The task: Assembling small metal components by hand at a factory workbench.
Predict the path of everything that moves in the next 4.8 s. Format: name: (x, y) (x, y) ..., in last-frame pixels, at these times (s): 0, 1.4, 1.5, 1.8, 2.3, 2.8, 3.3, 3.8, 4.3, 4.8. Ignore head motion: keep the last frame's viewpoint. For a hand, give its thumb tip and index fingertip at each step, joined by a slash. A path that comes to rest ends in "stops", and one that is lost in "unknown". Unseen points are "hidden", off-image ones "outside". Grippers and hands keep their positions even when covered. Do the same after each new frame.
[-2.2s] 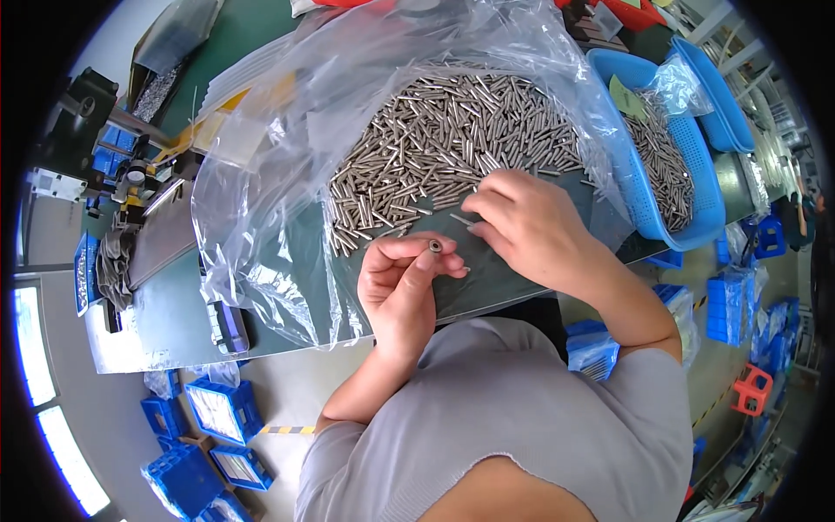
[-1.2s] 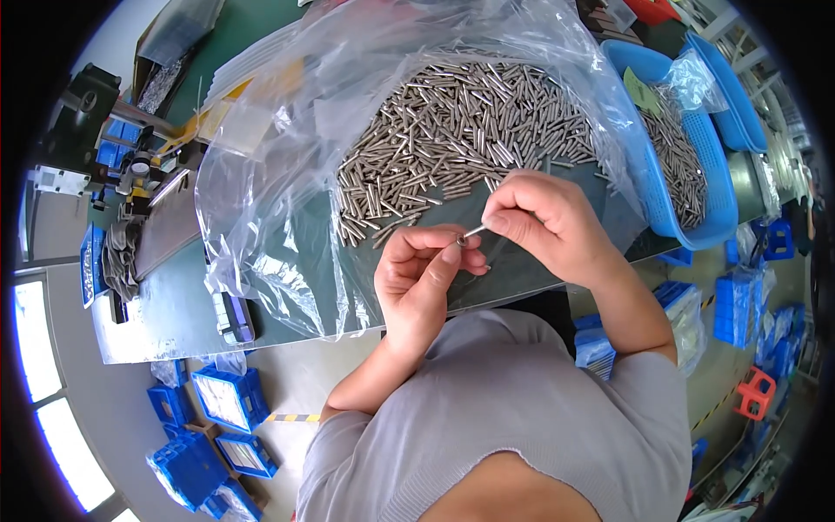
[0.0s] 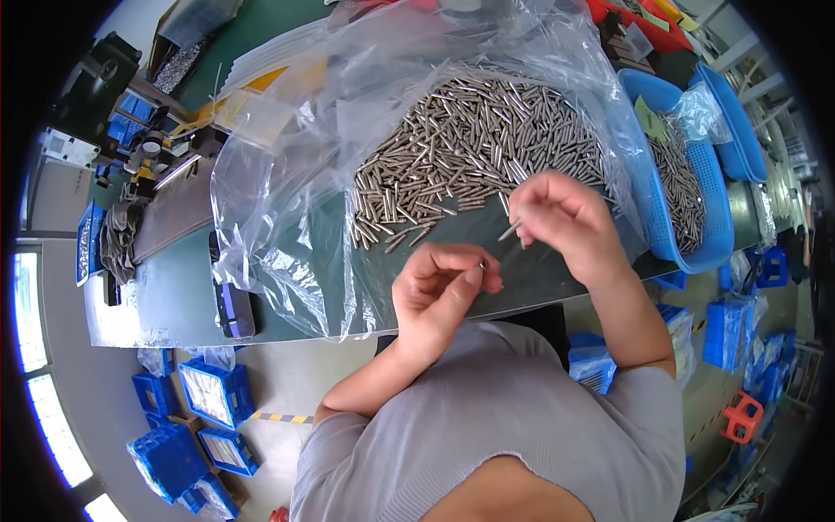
small metal ring: (481, 265) (476, 250) (476, 247) (475, 246) (477, 252) (473, 258) (476, 253) (487, 258) (481, 254) (477, 253)
steel pin: hidden (498, 211) (496, 215) (484, 236) (489, 239) hidden hidden hidden hidden hidden
steel pin: hidden hidden hidden hidden hidden hidden (495, 239) (493, 255) (492, 248) hidden
left hand: (473, 273)/(474, 262) (471, 263)/(474, 253) (468, 258)/(471, 248) (464, 251)/(467, 242) (465, 259)/(466, 250) (462, 263)/(462, 256) (466, 259)/(467, 250) (477, 264)/(481, 251) (469, 257)/(473, 249) (464, 257)/(467, 250)
right hand: (524, 213)/(523, 216) (510, 195)/(510, 193) (509, 199)/(509, 198) (498, 228)/(498, 221) (513, 219)/(513, 219) (500, 239)/(504, 224) (518, 237)/(521, 230) (509, 253)/(516, 245) (511, 240)/(515, 233) (512, 233)/(514, 223)

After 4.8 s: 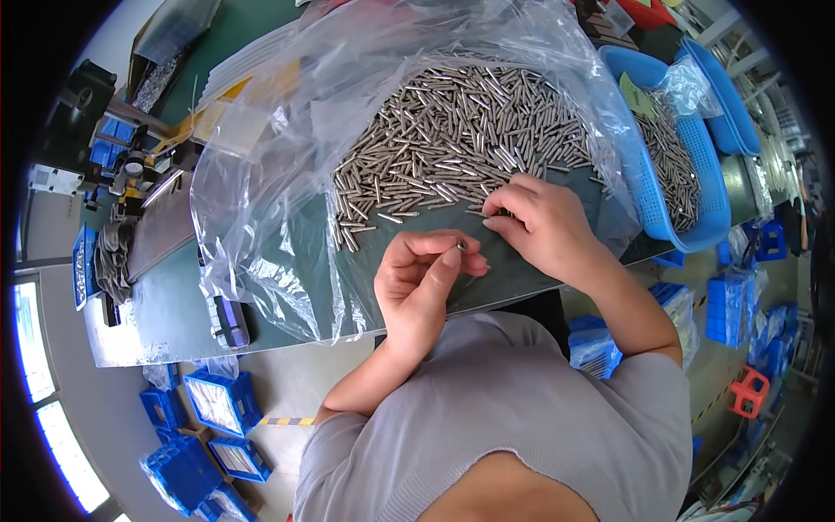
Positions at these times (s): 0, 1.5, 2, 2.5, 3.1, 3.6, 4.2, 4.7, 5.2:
steel pin: hidden hidden hidden (464, 236) (549, 207) hidden hidden hidden hidden
right hand: (498, 223)/(499, 212) (521, 179)/(516, 190) (486, 210)/(484, 203) (478, 234)/(480, 229) (574, 206)/(579, 200) (606, 164)/(608, 144) (483, 220)/(486, 205) (487, 225)/(490, 218) (482, 228)/(490, 220)

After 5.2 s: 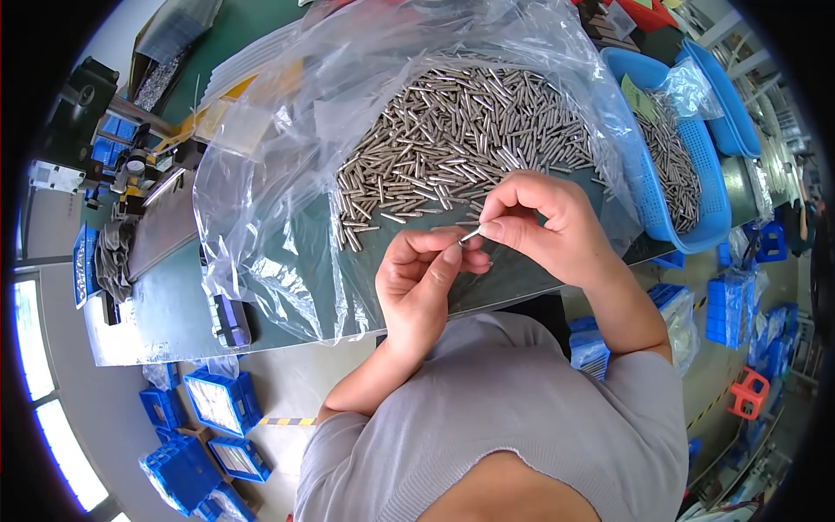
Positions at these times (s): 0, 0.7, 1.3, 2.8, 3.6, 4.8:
small metal ring: (461, 241) (462, 239) (475, 276) (461, 243) stops
steel pin: (471, 235) (466, 236) (530, 183) hidden hidden hidden
right hand: (487, 228)/(494, 220) (477, 236)/(466, 229) (542, 163)/(523, 170) (490, 223)/(493, 218) (476, 235)/(480, 228) (492, 224)/(490, 220)

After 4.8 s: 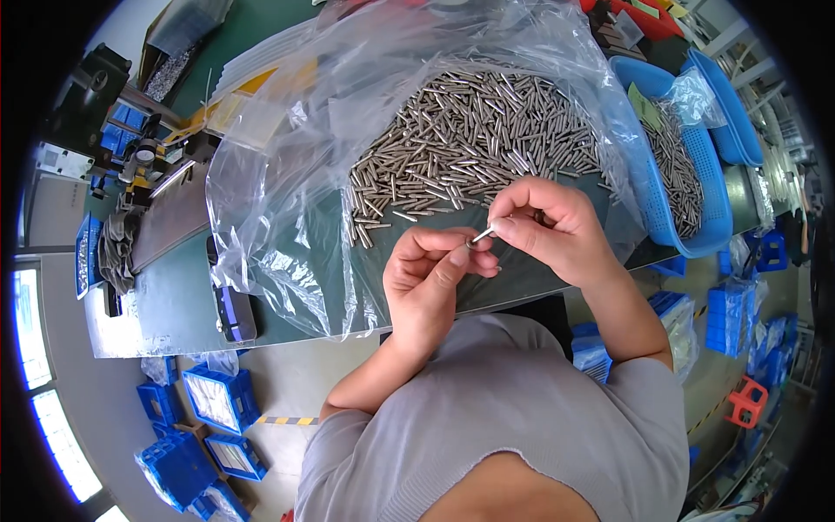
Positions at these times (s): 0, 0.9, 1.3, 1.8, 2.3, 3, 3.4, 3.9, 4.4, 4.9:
small bunch of steel pins: hidden hidden (546, 191) (543, 201) (539, 213) (537, 200) (537, 194) (534, 201) (531, 207) (528, 214)
right hand: (503, 224)/(501, 220) (488, 238)/(488, 230) (547, 168)/(532, 173) (492, 225)/(499, 212) (501, 218)/(503, 217) (487, 239)/(492, 233) (538, 174)/(523, 177) (486, 205)/(486, 197) (508, 231)/(513, 225) (486, 235)/(490, 229)

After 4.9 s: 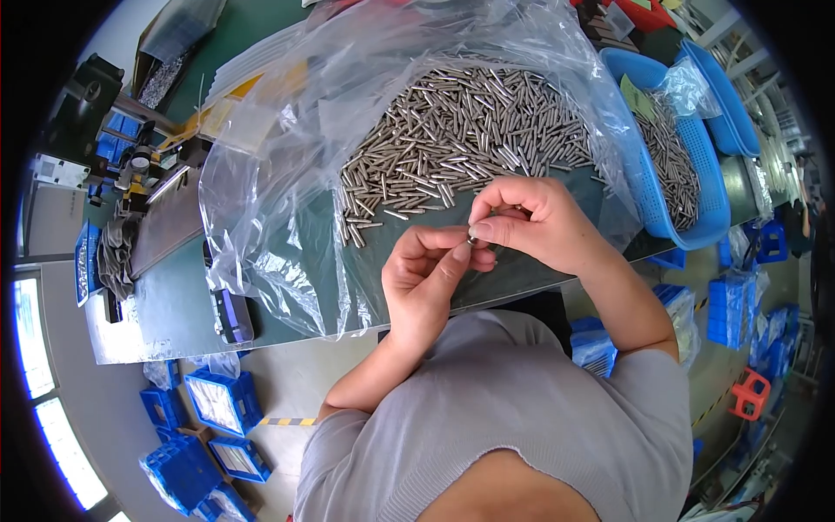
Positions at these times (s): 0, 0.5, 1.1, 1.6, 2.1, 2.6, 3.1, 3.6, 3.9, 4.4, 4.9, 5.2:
steel pin: hidden hidden hidden hidden hidden (479, 222) (470, 235) (473, 233) (472, 236) (541, 168) hidden hidden
steel pin: hidden hidden hidden hidden hidden hidden hidden hidden hidden hidden (482, 204) (482, 232)
right hand: (477, 231)/(482, 225) (488, 242)/(488, 239) (661, 140)/(667, 126) (485, 218)/(495, 205) (494, 218)/(496, 209) (494, 220)/(495, 210) (482, 230)/(477, 223) (484, 231)/(484, 223) (483, 238)/(483, 232) (567, 146)/(548, 135) (499, 209)/(505, 201) (502, 221)/(508, 217)

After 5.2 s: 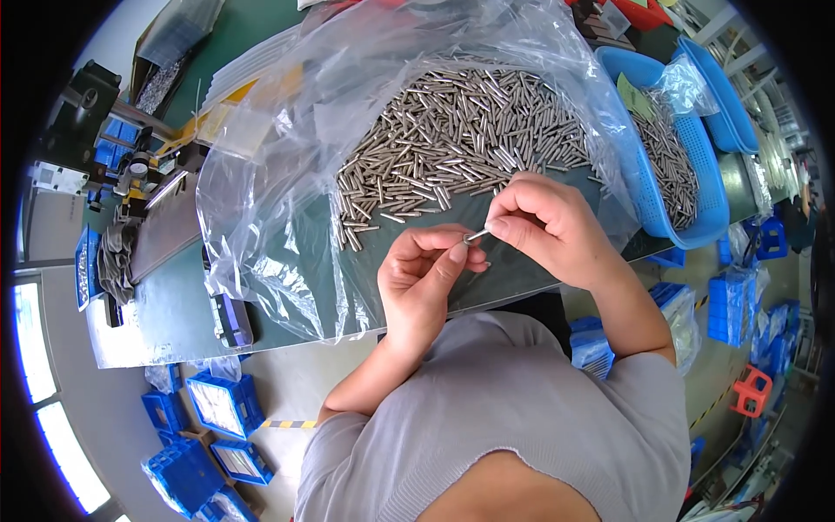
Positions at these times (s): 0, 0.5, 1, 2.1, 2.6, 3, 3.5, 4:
steel pin: hidden hidden (498, 203) (473, 234) (478, 232) hidden hidden hidden
steel pin: hidden hidden hidden hidden hidden (475, 196) (477, 203) (479, 236)
right hand: (497, 223)/(503, 220) (472, 241)/(482, 238) (505, 198)/(514, 188) (488, 224)/(487, 219) (501, 213)/(495, 210) (503, 201)/(500, 193) (498, 204)/(501, 193) (497, 223)/(505, 221)

